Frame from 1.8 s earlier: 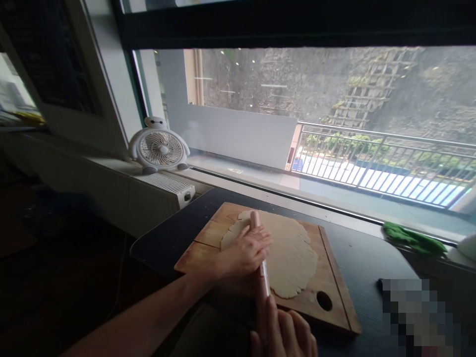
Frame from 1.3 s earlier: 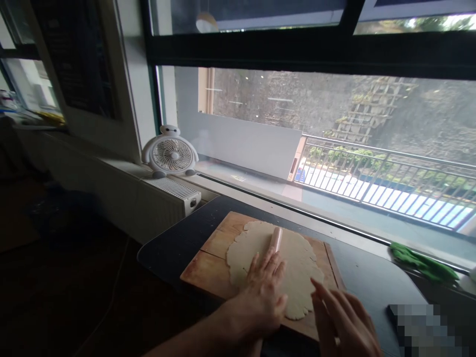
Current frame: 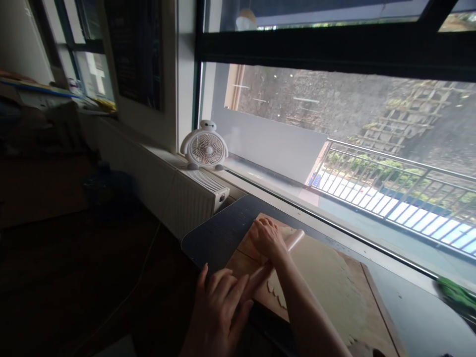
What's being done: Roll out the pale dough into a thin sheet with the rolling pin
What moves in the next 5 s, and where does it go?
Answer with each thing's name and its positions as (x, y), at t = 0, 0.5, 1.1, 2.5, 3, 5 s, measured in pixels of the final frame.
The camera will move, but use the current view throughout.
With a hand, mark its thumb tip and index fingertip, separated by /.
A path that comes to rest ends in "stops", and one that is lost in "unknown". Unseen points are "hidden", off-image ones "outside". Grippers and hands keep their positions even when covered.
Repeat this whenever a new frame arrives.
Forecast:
wooden rolling pin with red and white label: (269, 266) (289, 269) (306, 264) (311, 268) (311, 265) (309, 269)
left hand: (245, 301)/(252, 278) (263, 258)/(267, 258) (291, 217)/(287, 216) (302, 227)/(301, 223) (300, 236)/(301, 232) (337, 242)/(336, 237)
right hand: (253, 229)/(255, 223) (298, 249)/(294, 245) (338, 281)/(329, 283) (337, 305)/(332, 292) (332, 299)/(327, 279) (346, 333)/(340, 313)

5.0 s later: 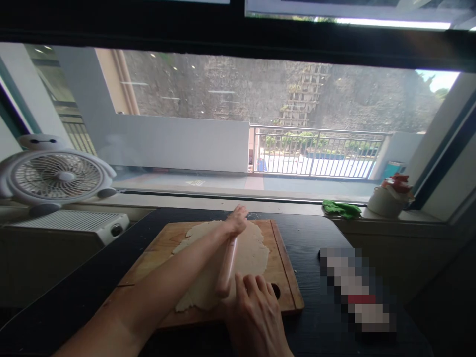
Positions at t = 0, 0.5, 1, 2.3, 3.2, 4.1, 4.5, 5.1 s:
wooden rolling pin with red and white label: (230, 256) (235, 260) (224, 251) (216, 259) (233, 276) (222, 272) (228, 293) (194, 258)
left hand: (247, 218)/(249, 213) (261, 231)/(263, 215) (208, 271)/(216, 253) (189, 288)/(193, 267) (197, 303)/(203, 281) (190, 297)/(194, 276) (191, 320)/(197, 291) (157, 268)/(162, 260)
right hand: (236, 301)/(232, 287) (286, 232)/(283, 226) (238, 222)/(241, 216) (239, 225)/(244, 220) (263, 263)/(269, 246) (243, 238)/(253, 232) (261, 277)/(265, 254) (221, 238)/(223, 236)

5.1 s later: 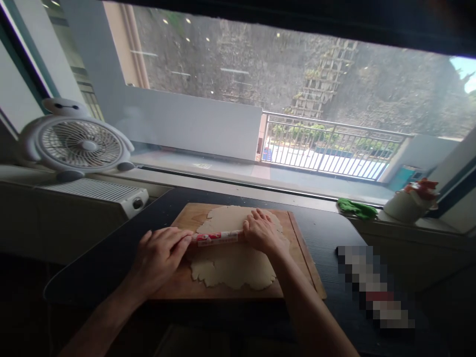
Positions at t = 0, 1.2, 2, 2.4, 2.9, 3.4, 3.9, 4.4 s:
wooden rolling pin with red and white label: (219, 238) (218, 246) (216, 250) (215, 256) (210, 269) (222, 242) (223, 242) (216, 251)
left hand: (186, 243)/(188, 236) (225, 233)/(227, 229) (229, 241)/(231, 233) (224, 251)/(230, 239) (212, 279)/(221, 254) (235, 230)/(236, 223) (237, 229)/(238, 223) (225, 256)/(231, 241)
right hand: (245, 222)/(245, 220) (247, 238)/(249, 229) (249, 252)/(250, 237) (252, 260)/(249, 247) (242, 303)/(243, 270) (253, 238)/(254, 230) (254, 236)/(253, 229) (247, 260)/(247, 253)

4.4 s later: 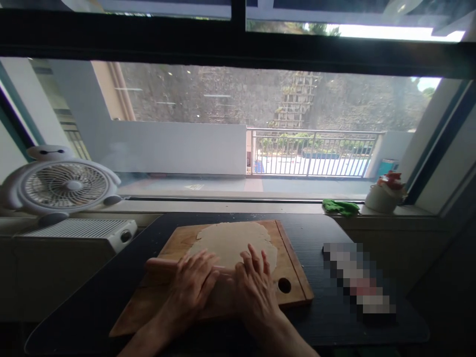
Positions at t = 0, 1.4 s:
wooden rolling pin with red and white label: (205, 270) (269, 254)
left hand: (214, 273)/(221, 258) (262, 236)/(263, 228)
right hand: (234, 273)/(236, 266) (303, 273)/(297, 269)

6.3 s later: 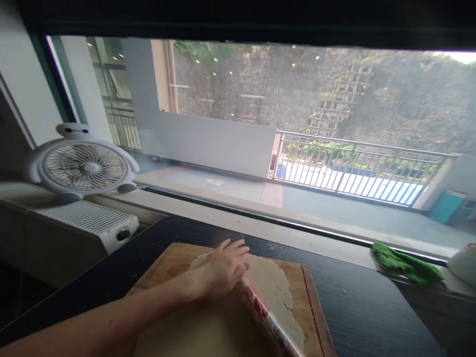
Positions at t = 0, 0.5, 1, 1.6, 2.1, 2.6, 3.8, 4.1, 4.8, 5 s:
wooden rolling pin with red and white label: (260, 308) (274, 299) (216, 321) outside (190, 355) (213, 330) outside (201, 317) stops
left hand: (247, 265)/(254, 259) (274, 247)/(273, 250) (220, 252)/(227, 250) (177, 282)/(188, 266) (203, 283)/(209, 268) (222, 267)/(221, 254) outside/(164, 311) (206, 266)/(208, 249) stops

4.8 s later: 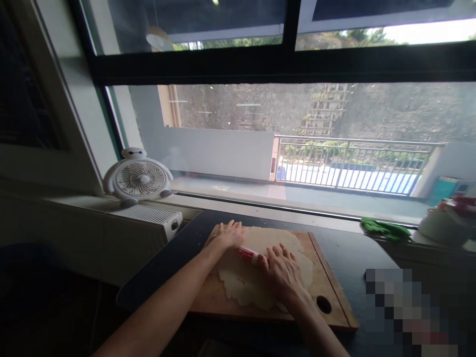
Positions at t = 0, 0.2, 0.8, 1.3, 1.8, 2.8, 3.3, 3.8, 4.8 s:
wooden rolling pin with red and white label: (249, 255) (250, 255) (246, 250) (246, 276) (248, 257) (243, 287) (268, 251) (263, 266) (264, 247)
left hand: (247, 230)/(243, 224) (246, 232)/(243, 223) (237, 234)/(233, 226) (234, 281)/(238, 258) (242, 245)/(240, 236) (234, 294)/(240, 277) (271, 232)/(268, 230) (268, 262)/(270, 246) (268, 232)/(266, 231)
right hand: (263, 255)/(266, 252) (262, 260)/(265, 253) (256, 236)/(261, 239) (266, 289)/(264, 267) (263, 251)/(264, 247) (278, 281)/(274, 288) (295, 235)/(296, 236) (290, 262)/(294, 252) (284, 235)/(288, 235)

